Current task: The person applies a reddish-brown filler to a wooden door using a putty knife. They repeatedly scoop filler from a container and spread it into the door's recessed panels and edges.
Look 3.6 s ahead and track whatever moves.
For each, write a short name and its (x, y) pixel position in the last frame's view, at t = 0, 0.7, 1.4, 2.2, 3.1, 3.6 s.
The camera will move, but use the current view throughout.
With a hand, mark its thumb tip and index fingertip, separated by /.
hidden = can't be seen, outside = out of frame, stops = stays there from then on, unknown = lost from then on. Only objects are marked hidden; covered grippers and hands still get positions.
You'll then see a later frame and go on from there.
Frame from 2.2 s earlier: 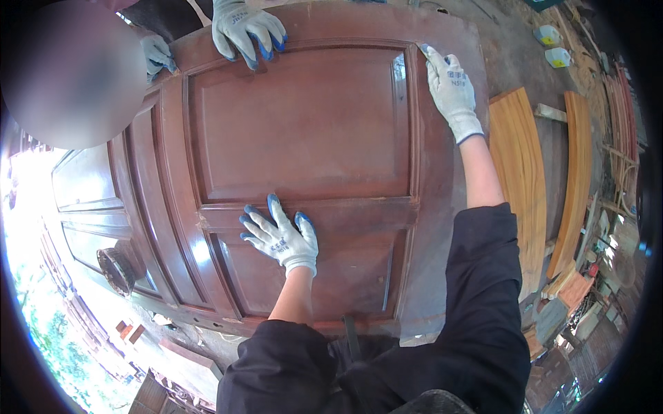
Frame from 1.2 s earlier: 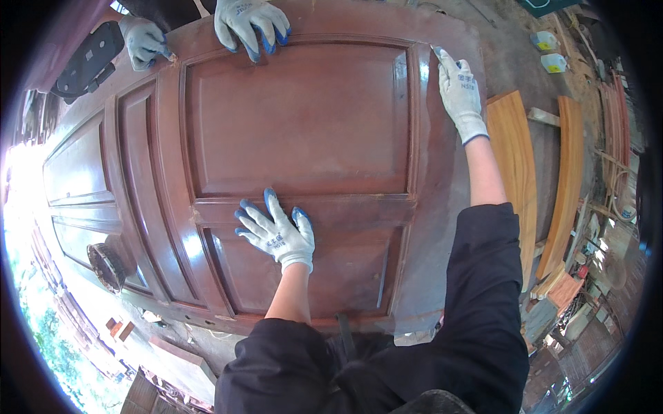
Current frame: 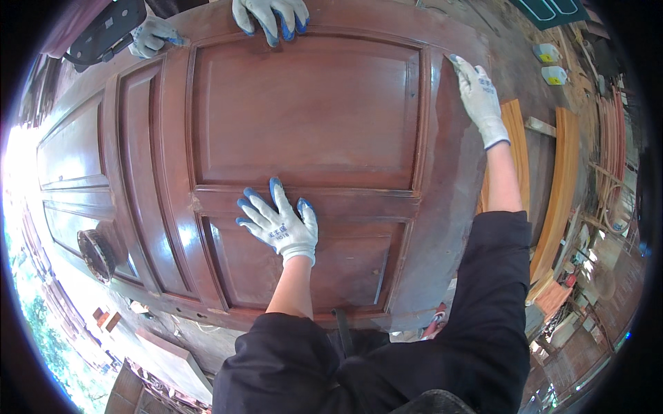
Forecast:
small metal putty knife: (452, 60) (465, 61) (479, 148) (118, 290) (102, 253) (105, 252)
left hand: (299, 203)/(272, 180) (300, 200)/(274, 178) (306, 192)/(278, 172) (143, 286)/(150, 294) unknown
right hand: (461, 70)/(456, 55) (469, 74)/(466, 59) (491, 172)/(478, 155) (119, 291)/(115, 286) (96, 250)/(101, 245) (99, 250)/(103, 245)

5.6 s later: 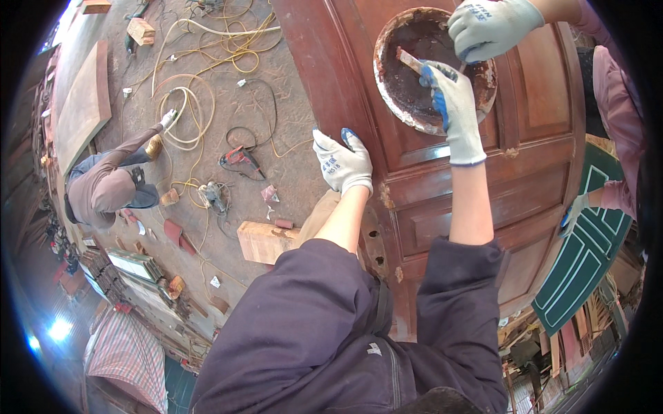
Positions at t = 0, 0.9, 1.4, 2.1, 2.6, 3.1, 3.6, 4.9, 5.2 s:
small metal putty knife: (412, 63) (423, 266) (414, 194) (397, 172) (396, 170) (396, 173) (395, 172) (401, 172) (398, 157)
left hand: (345, 132)/(311, 131) (343, 121)/(312, 123) (350, 121)/(308, 117) (356, 120)/(317, 117) (354, 120)/(315, 116) (353, 120)/(314, 117) (352, 120)/(312, 117) (344, 123)/(303, 119) (346, 122)/(304, 118)
right hand: (425, 68)/(419, 66) (420, 277)/(418, 268) (422, 205)/(419, 190) (418, 180)/(403, 171) (416, 180)/(401, 171) (419, 180)/(401, 171) (421, 182)/(400, 170) (418, 180)/(413, 170) (412, 153)/(405, 148)

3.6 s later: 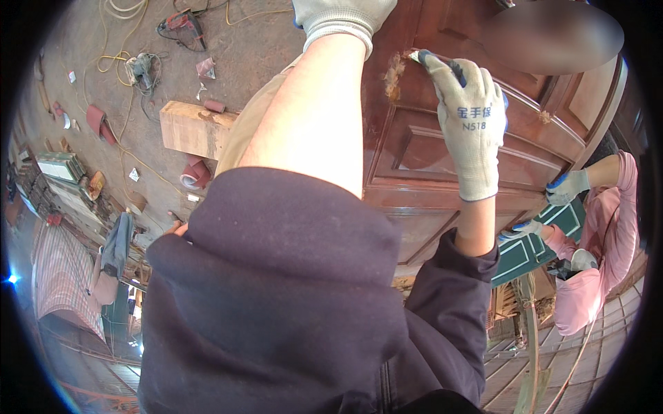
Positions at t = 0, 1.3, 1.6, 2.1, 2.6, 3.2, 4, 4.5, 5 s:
small metal putty knife: (415, 56) (441, 54) (439, 34) (422, 40) (450, 75) (425, 52) (429, 54) (421, 55) (413, 58)
right hand: (446, 87)/(428, 55) (465, 79)/(463, 61) (466, 39)/(455, 28) (457, 36)/(440, 27) (466, 98)/(461, 77) (448, 77)/(443, 61) (454, 76)/(449, 63) (447, 80)/(437, 63) (439, 93)/(427, 62)

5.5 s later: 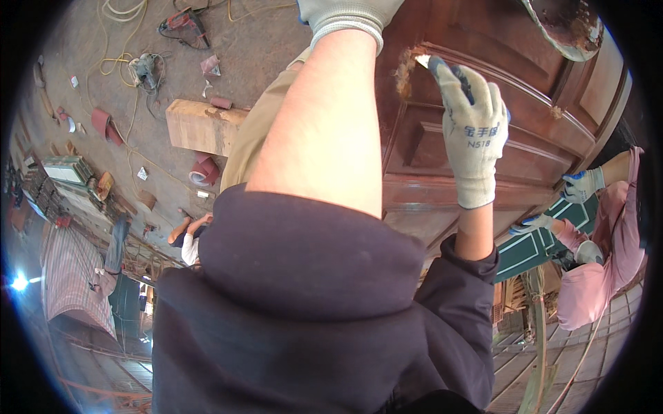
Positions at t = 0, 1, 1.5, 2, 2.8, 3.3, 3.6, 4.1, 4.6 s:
small metal putty knife: (424, 60) (437, 46) (430, 39) (440, 34) (437, 45) (426, 46) (430, 46) (427, 52) (435, 53)
right hand: (453, 93)/(438, 63) (462, 84)/(452, 55) (463, 74)/(447, 44) (469, 73)/(454, 38) (463, 82)/(446, 52) (452, 82)/(438, 56) (468, 90)/(442, 48) (468, 95)/(441, 53) (467, 89)/(450, 56)

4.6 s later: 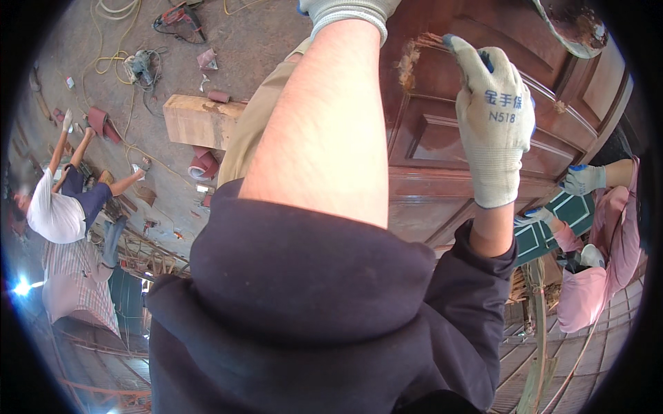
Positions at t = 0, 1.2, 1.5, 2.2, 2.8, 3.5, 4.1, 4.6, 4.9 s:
small metal putty knife: (437, 41) (431, 37) (423, 36) (423, 35) (413, 39) (448, 109) (427, 205) (405, 271) (374, 269)
right hand: (470, 80)/(453, 45) (479, 69)/(451, 35) (474, 67)/(442, 32) (472, 63)/(441, 29) (465, 70)/(430, 35) (448, 141)/(456, 112) (414, 223)/(432, 212) (397, 279)/(406, 278) (367, 279)/(374, 275)

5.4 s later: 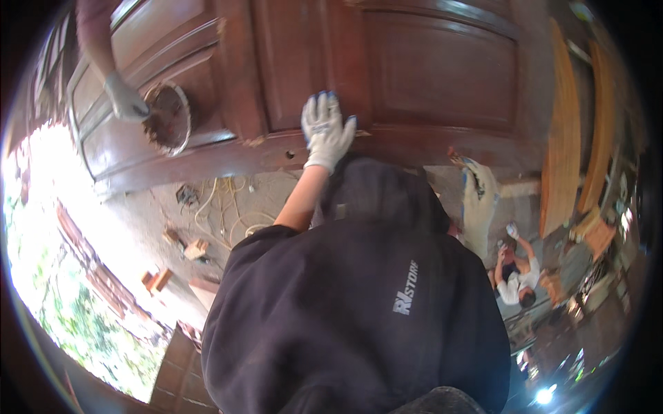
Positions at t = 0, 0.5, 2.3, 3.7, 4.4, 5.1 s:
small metal putty knife: (458, 160) (489, 177) (542, 83) stops
left hand: (352, 119)/(332, 94) (344, 107)/(326, 93) (449, 57)/(420, 49) unknown
right hand: (468, 172)/(468, 162) (494, 192)/(495, 183) (545, 99)/(547, 87) stops

